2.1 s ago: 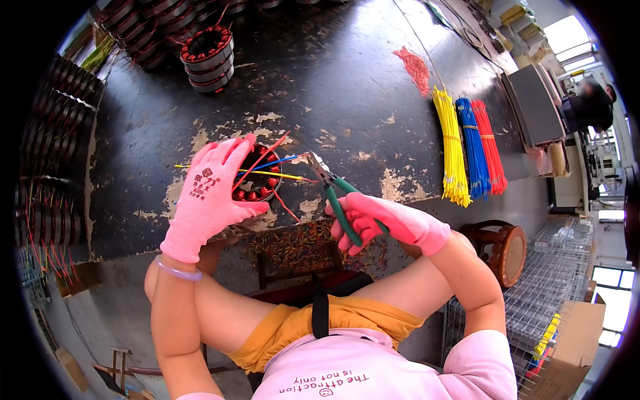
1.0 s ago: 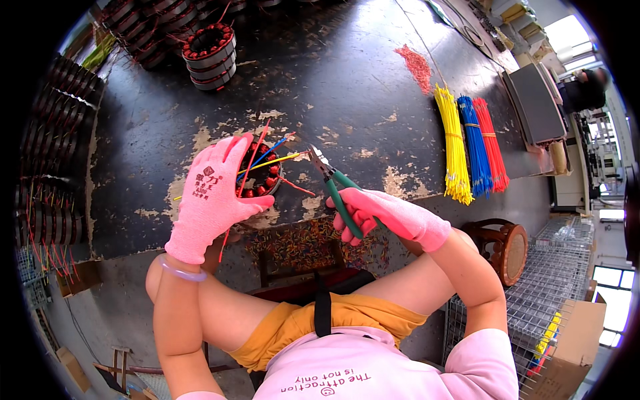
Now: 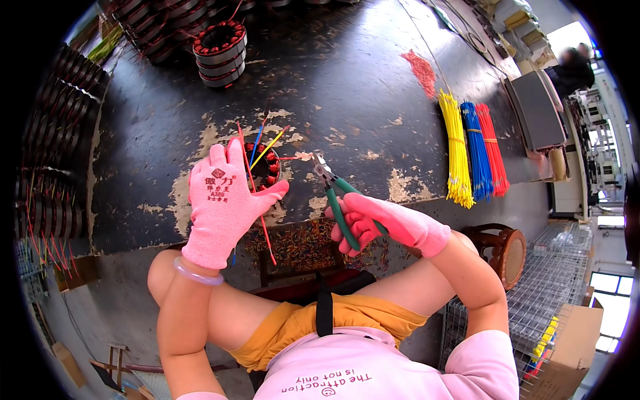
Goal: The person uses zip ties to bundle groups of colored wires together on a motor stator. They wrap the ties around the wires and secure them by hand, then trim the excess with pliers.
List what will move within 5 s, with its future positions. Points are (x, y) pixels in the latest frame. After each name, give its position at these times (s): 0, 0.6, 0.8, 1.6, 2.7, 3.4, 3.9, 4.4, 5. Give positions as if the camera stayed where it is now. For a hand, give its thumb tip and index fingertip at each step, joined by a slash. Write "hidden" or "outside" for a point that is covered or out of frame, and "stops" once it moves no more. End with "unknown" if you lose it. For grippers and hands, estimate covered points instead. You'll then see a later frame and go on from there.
motor stator with colored lead wires: (255, 167) (254, 165) (226, 184) (174, 205) (36, 229) (40, 206) (40, 204) (41, 205) (37, 217)
green-handled cutting pliers: (336, 188) (339, 178) (326, 142) (174, 118) stops
left hand: (281, 187)/(235, 142) (276, 187)/(233, 141) (233, 211)/(210, 159) (178, 227)/(159, 172) unknown
right hand: (346, 192)/(330, 218) (347, 180)/(337, 201) (327, 176)/(342, 147) (260, 181)/(250, 138) (270, 183)/(256, 151) (275, 179)/(261, 148) (271, 179)/(258, 149) (270, 181)/(257, 150) (233, 68)/(226, 43)

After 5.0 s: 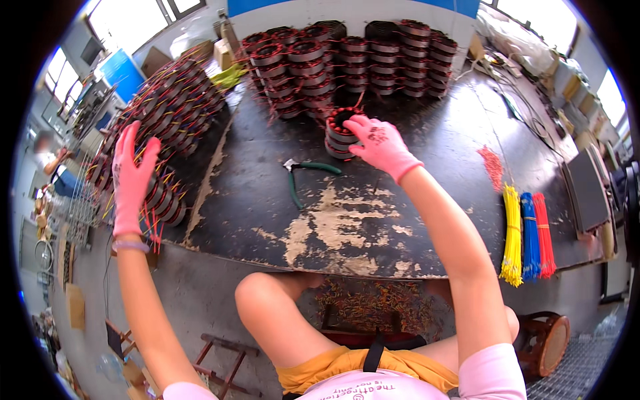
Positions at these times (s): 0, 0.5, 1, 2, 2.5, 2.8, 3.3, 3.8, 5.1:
motor stator with red windings: (346, 123) (390, 233) (391, 237) (388, 256) (386, 265) (388, 265) (388, 265) hidden hidden
yellow wire: hidden hidden hidden (437, 272) (373, 248) (373, 247) (374, 243) (377, 252) (380, 251)
left hand: (152, 142)/(135, 121) (374, 253)/(379, 232) (387, 257)/(391, 240) (421, 287)/(443, 262) (391, 245)/(396, 235) (393, 246)/(397, 236) (398, 243)/(403, 229) (400, 258)/(406, 250) (406, 262)/(409, 256)
right hand: (351, 148)/(348, 125) (375, 261)/(379, 246) (511, 265)/(516, 273) (453, 293)/(455, 285) (402, 277)/(408, 273) (414, 272)/(412, 265) (406, 244)/(401, 248) (421, 259)/(419, 254) (418, 266)/(423, 257)

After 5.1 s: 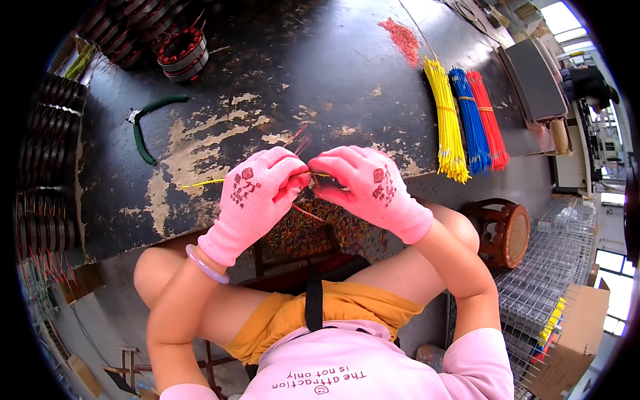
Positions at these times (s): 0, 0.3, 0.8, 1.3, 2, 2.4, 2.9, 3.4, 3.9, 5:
left hand: (298, 180)/(299, 172) (299, 181)/(299, 173) (297, 182)/(299, 172) (298, 182)/(302, 174) (296, 183)/(299, 175) (297, 184)/(301, 176) (294, 185)/(299, 176) (297, 183)/(297, 174) (296, 185)/(297, 175) (277, 159)/(277, 148)
right hand: (316, 183)/(320, 168) (314, 173)/(323, 166) (317, 181)/(319, 173) (316, 178)/(316, 175) (312, 173)/(313, 185) (318, 184)/(327, 159) (316, 181)/(312, 196) (323, 196)/(330, 178) (321, 183)/(328, 162) (312, 184)/(318, 175)

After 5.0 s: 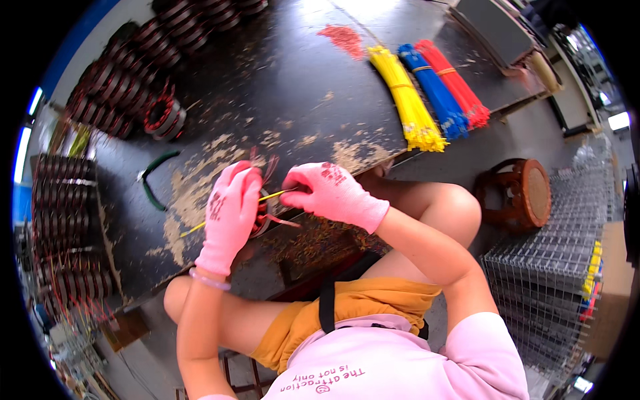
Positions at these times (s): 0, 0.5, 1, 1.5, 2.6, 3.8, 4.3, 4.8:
blue wire: hidden hidden (397, 120) (253, 172) (224, 212) (230, 210) stops
left hand: (255, 183)/(255, 174) (246, 184)/(247, 170) (260, 184)/(250, 147) (244, 185)/(242, 165) (272, 193)/(267, 187) (278, 198)/(275, 188) stops
right hand: (289, 195)/(295, 186) (454, 128)/(462, 143) (413, 162)/(414, 174) (264, 182)/(274, 187) (279, 178)/(277, 176) (279, 184)/(286, 182) (288, 189)/(291, 199) (288, 187)/(293, 178)

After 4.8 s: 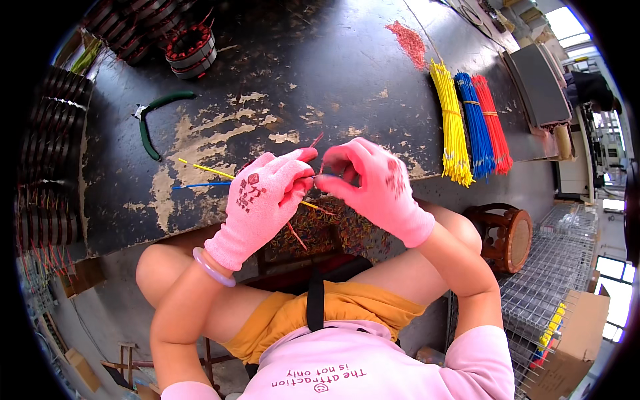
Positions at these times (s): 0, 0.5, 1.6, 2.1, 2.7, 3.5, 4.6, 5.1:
blue wire: (245, 181) (246, 183) (248, 182) (247, 182) (252, 188) (285, 184) stops
red wire: hidden hidden hidden hidden hidden hidden (504, 178) (523, 161)
left hand: (302, 183)/(304, 173) (304, 186)/(308, 178) (302, 186)/(308, 176) (304, 187)/(308, 178) (279, 171)/(294, 147) (276, 168)/(291, 146) (263, 189)/(282, 153) (313, 203)/(327, 164)
right hand: (322, 175)/(328, 166) (354, 196)/(364, 196) (327, 187)/(327, 182) (353, 164)/(354, 175) (306, 180)/(326, 186) (495, 168)/(493, 181) (457, 188)/(466, 196) (508, 208)/(500, 211)

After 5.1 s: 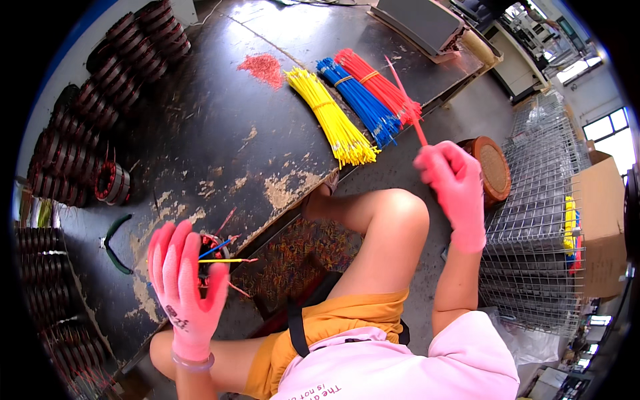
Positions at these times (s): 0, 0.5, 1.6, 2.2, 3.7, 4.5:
red wire: (407, 103) (175, 263) (166, 269) (172, 272) (178, 264) (178, 264)
left hand: (214, 262)/(196, 234) (193, 248)/(190, 224) (197, 248)/(193, 241) (200, 246)/(196, 237) (209, 245)/(205, 239) (210, 245)/(206, 240)
right hand: (419, 158)/(415, 166) (239, 217)/(253, 215) (212, 232)/(208, 228) (209, 228)/(205, 227) (213, 234)/(216, 229) (219, 234)/(221, 231)

